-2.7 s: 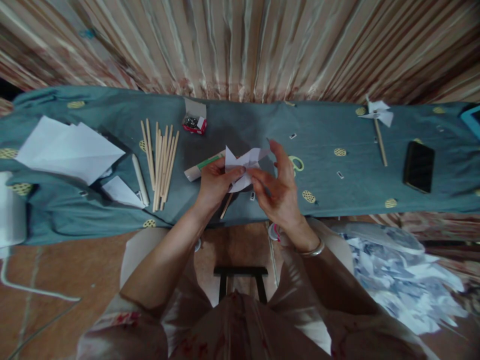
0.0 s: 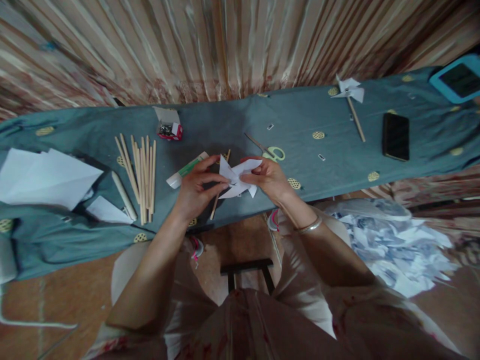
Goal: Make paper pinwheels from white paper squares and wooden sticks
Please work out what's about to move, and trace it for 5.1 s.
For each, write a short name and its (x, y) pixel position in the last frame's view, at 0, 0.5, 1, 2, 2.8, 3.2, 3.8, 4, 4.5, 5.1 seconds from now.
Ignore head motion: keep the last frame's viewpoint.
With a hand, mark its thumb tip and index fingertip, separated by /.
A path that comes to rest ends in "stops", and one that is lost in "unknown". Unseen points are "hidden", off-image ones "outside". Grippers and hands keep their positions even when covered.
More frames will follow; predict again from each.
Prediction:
white paper pinwheel: (238, 178) (236, 180) (236, 182) (236, 180) (236, 180) (237, 175) (235, 177) (235, 177) (234, 178) (202, 160)
left hand: (229, 185)/(228, 182) (233, 183)/(232, 186) (234, 183)/(231, 185) (231, 183)/(230, 184) (232, 183)/(230, 184) (232, 179)/(223, 161) (236, 180)/(233, 174) (236, 182)/(234, 177) (235, 182)/(233, 181) (205, 164)/(198, 168)
right hand: (237, 179)/(241, 164) (235, 182)/(240, 167) (234, 183)/(238, 167) (232, 185)/(236, 169) (231, 185)/(236, 169) (234, 177)/(239, 165) (234, 178)/(237, 167) (232, 179)/(238, 168) (232, 181)/(237, 169) (262, 154)/(262, 155)

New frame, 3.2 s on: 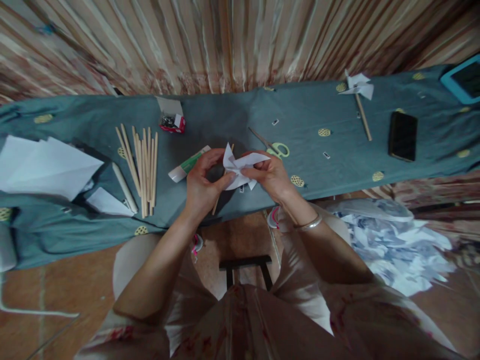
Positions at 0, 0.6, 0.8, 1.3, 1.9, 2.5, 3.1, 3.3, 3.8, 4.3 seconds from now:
white paper pinwheel: (241, 170) (239, 171) (238, 172) (237, 173) (206, 153) (215, 154) (210, 161) (208, 173) (212, 164) (218, 156)
left hand: (236, 174)/(227, 155) (240, 175)/(237, 169) (240, 176)/(237, 171) (239, 177)/(236, 175) (208, 157)/(201, 161) (216, 158)/(213, 155) (212, 165)/(206, 162) (212, 177)/(205, 174) (215, 169)/(209, 165) (223, 161)/(217, 157)
right hand: (238, 171)/(243, 160) (237, 173)/(241, 161) (236, 174)/(241, 162) (236, 176)/(241, 164) (267, 149)/(267, 150) (263, 182)/(260, 186) (254, 181)/(245, 181) (251, 174)/(242, 172) (253, 176)/(247, 176) (248, 173)/(243, 171)

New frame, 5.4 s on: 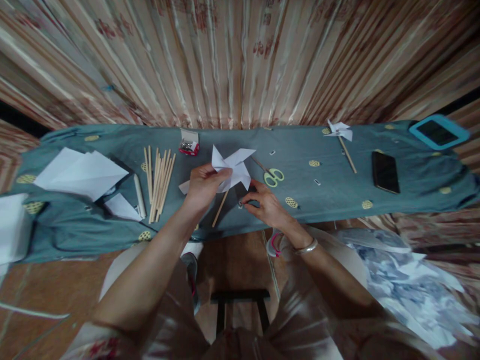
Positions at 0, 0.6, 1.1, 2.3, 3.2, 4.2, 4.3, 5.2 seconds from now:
white paper pinwheel: (231, 169) (236, 169) (243, 175) (250, 180) (250, 181) (247, 180) (247, 180) (248, 186)
left hand: (232, 172)/(231, 170) (238, 172)/(234, 170) (247, 177)/(243, 175) (255, 183)/(251, 182) (254, 184)/(250, 181) (256, 185)/(248, 181) (256, 185)/(247, 181) (255, 188)/(247, 185)
right hand: (246, 204)/(241, 204) (240, 205)/(239, 209) (259, 187)/(258, 187) (256, 185)/(255, 186) (254, 186)/(254, 187) (248, 186)/(266, 157) (249, 186)/(254, 168) (250, 188)/(249, 185)

